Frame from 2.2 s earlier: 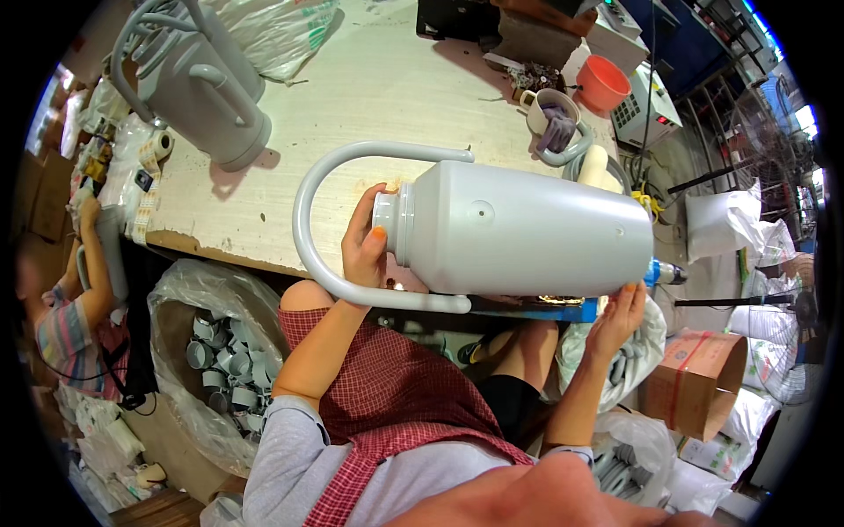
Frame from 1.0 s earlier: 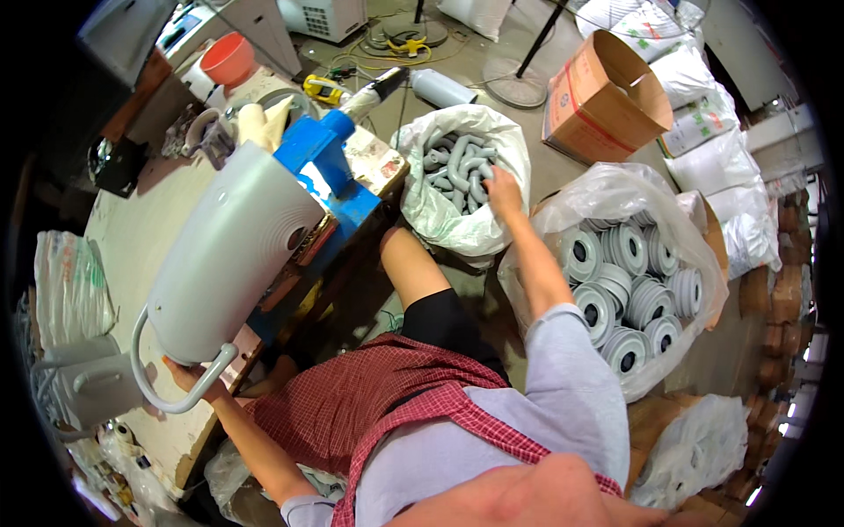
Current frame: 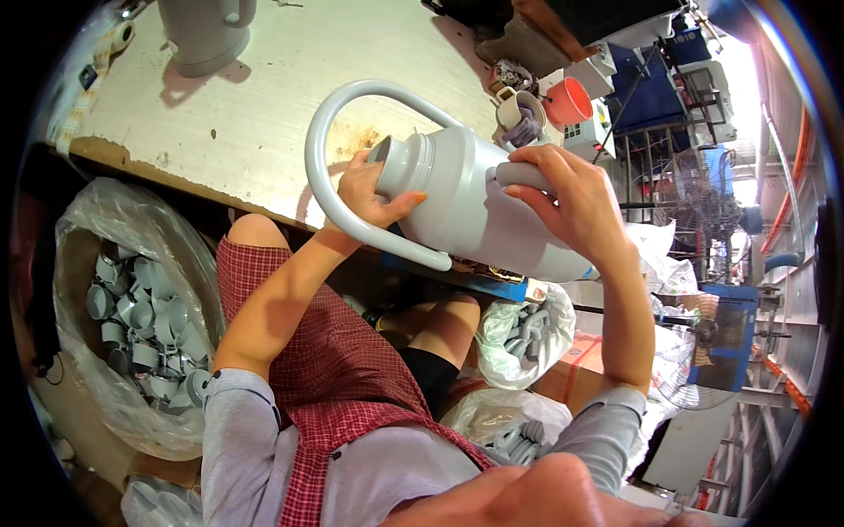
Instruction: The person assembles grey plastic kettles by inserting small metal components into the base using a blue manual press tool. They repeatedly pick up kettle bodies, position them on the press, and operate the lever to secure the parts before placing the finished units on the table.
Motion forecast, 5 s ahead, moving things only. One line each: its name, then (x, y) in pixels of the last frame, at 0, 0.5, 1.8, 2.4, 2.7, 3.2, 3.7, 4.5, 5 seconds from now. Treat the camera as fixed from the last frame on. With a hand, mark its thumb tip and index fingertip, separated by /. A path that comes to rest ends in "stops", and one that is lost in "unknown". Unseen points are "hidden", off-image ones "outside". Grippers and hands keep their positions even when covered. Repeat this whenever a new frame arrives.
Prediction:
grey plastic kettle body with carry handle: (477, 204) (474, 204) (267, 191) (278, 196) (281, 200) (275, 196) (277, 194) (265, 195) (261, 203)
grey plastic side handle: (534, 177) (525, 177) (206, 57) (205, 85) (210, 83) (211, 80) (200, 76) (171, 98) (176, 93)
left hand: (422, 199)/(408, 174) (424, 206)/(408, 177) (89, 230)/(106, 198) (112, 244)/(138, 213) (118, 242)/(146, 212) (115, 239)/(143, 213) (114, 254)/(144, 220) (109, 266)/(132, 231) (110, 267)/(130, 234)
right hand: (517, 187)/(524, 161) (511, 191)/(518, 164) (506, 269)/(509, 260) (485, 244)/(486, 238) (486, 243)/(489, 236) (487, 244)/(489, 238) (491, 249)/(491, 240) (484, 178)/(490, 170) (485, 204)/(501, 186)

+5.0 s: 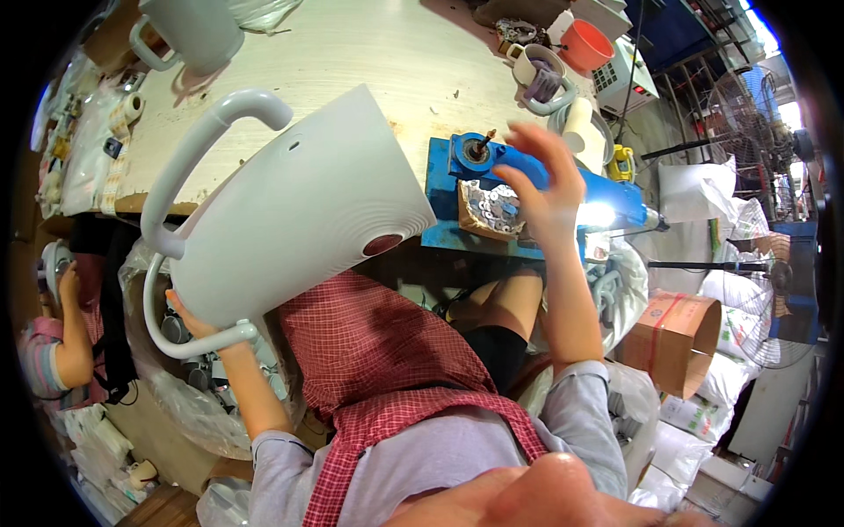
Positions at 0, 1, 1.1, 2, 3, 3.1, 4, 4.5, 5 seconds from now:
grey plastic kettle body with carry handle: (301, 213) (322, 204) (328, 203) (409, 169) (400, 176) (400, 177) (386, 179) (377, 176) (286, 248)
grey plastic side handle: (195, 141) (249, 126) (250, 128) (387, 94) (398, 92) (399, 94) (398, 104) (392, 96) (236, 196)
left hand: (171, 295)/(185, 264) (175, 274)/(202, 251) (177, 273)/(202, 249) (235, 181)/(269, 172) (232, 186)/(261, 184) (230, 187)/(261, 185) (237, 225)/(265, 214) (209, 229)/(238, 214) (149, 307)/(171, 276)
right hand: (501, 165)/(512, 143) (510, 145)/(507, 132) (509, 149)/(505, 131) (535, 206)/(545, 180) (495, 131)/(494, 93) (496, 133)/(497, 95) (621, 252)/(647, 230) (602, 364)/(627, 355) (606, 379)/(632, 369)

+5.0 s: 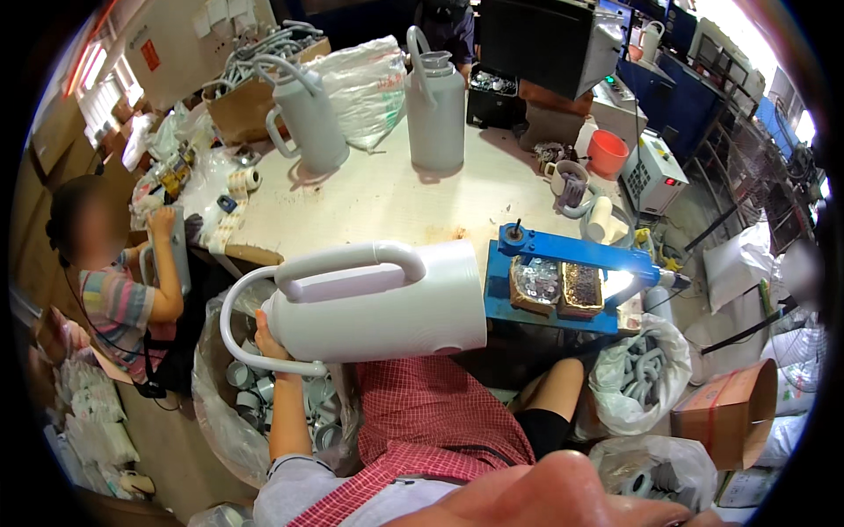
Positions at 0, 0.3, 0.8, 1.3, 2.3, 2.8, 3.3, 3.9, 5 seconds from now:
grey plastic kettle body with carry handle: (378, 303) (433, 329) (428, 329) (423, 324) (433, 307) (433, 315) (398, 319) (397, 297) (277, 187)
grey plastic side handle: (348, 257) (407, 272) (391, 246) (373, 215) (399, 294) (368, 261) (353, 258) (349, 215) (323, 156)
round grey threaded base cap: hidden (702, 440) (564, 308) (556, 326) (581, 270) (576, 289) (544, 275) (525, 278) (310, 238)
left hand: (256, 312)/(280, 300) (303, 318)/(328, 308) (309, 318)/(338, 311) (298, 295)/(320, 285) (253, 357)/(282, 333) (260, 339)/(291, 325) (233, 358)/(257, 340) (256, 324)/(277, 315) (254, 117)/(247, 131)
right hand: (653, 444)/(681, 432) (674, 472)/(712, 447) (558, 382)/(588, 324) (519, 422)/(544, 390) (601, 343)/(600, 300) (561, 392)/(608, 327) (547, 356)/(548, 314) (633, 345)/(598, 253) (416, 69)/(434, 53)

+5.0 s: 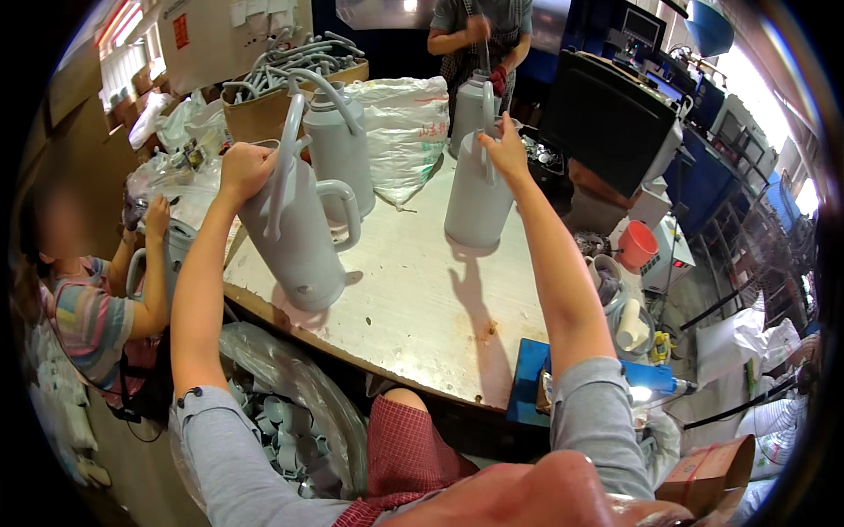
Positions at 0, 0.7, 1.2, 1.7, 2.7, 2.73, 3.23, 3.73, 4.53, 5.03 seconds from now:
grey plastic kettle body with carry handle: (480, 192) (483, 525) (527, 511) (527, 494) (469, 463) (467, 463) (471, 468) (438, 459) (417, 379) (440, 378)
left hand: (280, 150)/(267, 164) (416, 380)/(461, 333) (503, 394)/(513, 392) (492, 377)/(509, 379) (419, 404)/(416, 395) (417, 404)/(411, 396) (415, 418)/(392, 417) (312, 397)/(322, 406) (277, 387)/(301, 375) (296, 380)/(319, 372)
right hand: (478, 132)/(498, 116) (506, 339)/(483, 334) (596, 379)/(592, 376) (591, 375)/(589, 370) (579, 344)/(578, 339) (577, 343)/(577, 339) (568, 343)/(577, 342) (574, 378)/(577, 364) (590, 375)/(592, 371) (586, 344)/(588, 340)

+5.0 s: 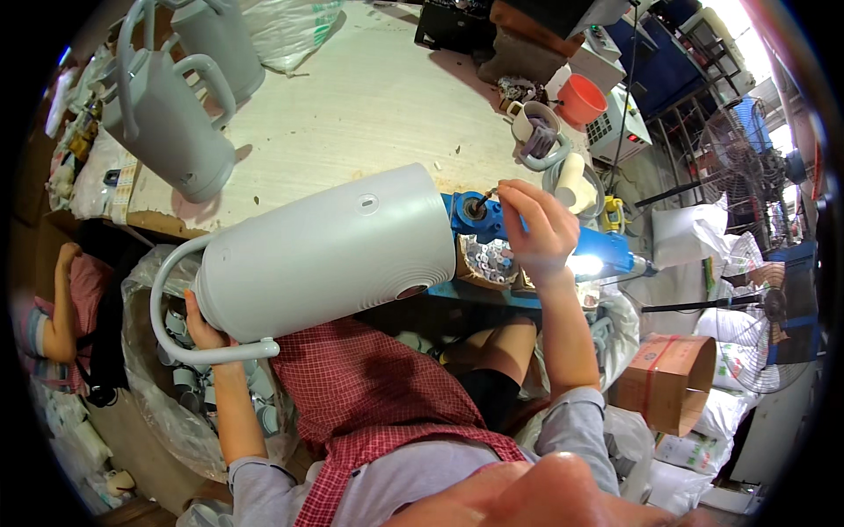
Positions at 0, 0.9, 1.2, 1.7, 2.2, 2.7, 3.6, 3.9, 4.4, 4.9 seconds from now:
grey plastic kettle body with carry handle: (327, 253) (474, 217) (517, 215) (509, 233) (471, 222) (499, 232) (502, 227) (496, 221) stops
grey plastic side handle: hidden hidden hidden hidden hidden (651, 312) (522, 185) (522, 183) (522, 186) (521, 179)
left hand: (186, 292)/(209, 275) (313, 214)/(334, 207) (410, 225)/(409, 208) (385, 216)/(381, 224) (344, 194)/(357, 187) (371, 202)/(375, 200) (440, 214)/(427, 206) (442, 217)/(422, 213) (442, 220)/(419, 217) (434, 209)/(426, 211)
right hand: (506, 196)/(506, 189) (571, 276)/(573, 263) (598, 278)/(596, 269) (585, 288)/(591, 280) (595, 326)/(595, 318) (642, 321)/(653, 317) (515, 198)/(517, 170) (514, 199)/(515, 171) (511, 201)/(513, 174) (501, 198)/(525, 176)

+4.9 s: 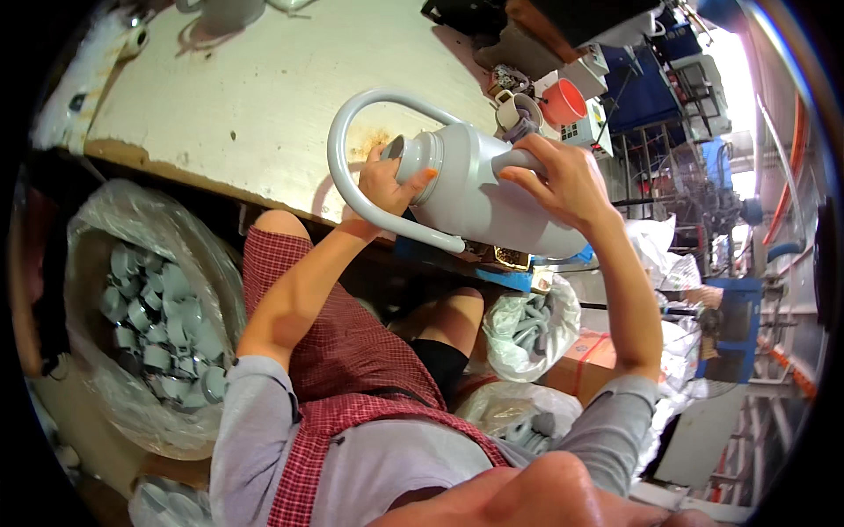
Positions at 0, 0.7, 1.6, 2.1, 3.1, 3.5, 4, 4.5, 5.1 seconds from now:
grey plastic kettle body with carry handle: (488, 191) (283, 164) (293, 188) (297, 188) (281, 207) (292, 194) (298, 199) (300, 199) (318, 197)
grey plastic side handle: (527, 162) (226, 43) (235, 78) (238, 78) (215, 98) (223, 88) (235, 95) (236, 97) (262, 84)
left hand: (434, 173)/(418, 174) (120, 191)/(150, 169) (131, 218)/(161, 200) (133, 219)/(162, 201) (125, 238)/(153, 214) (130, 233)/(157, 213) (135, 231)/(162, 213) (137, 229)/(166, 208) (150, 207)/(182, 189)
right hand: (508, 175)/(529, 161) (501, 247)/(503, 237) (496, 246)/(496, 237) (509, 248)/(508, 239) (478, 228)/(482, 218) (460, 236)/(462, 231) (471, 235)/(468, 227) (519, 164)/(525, 143) (515, 184)/(523, 158)

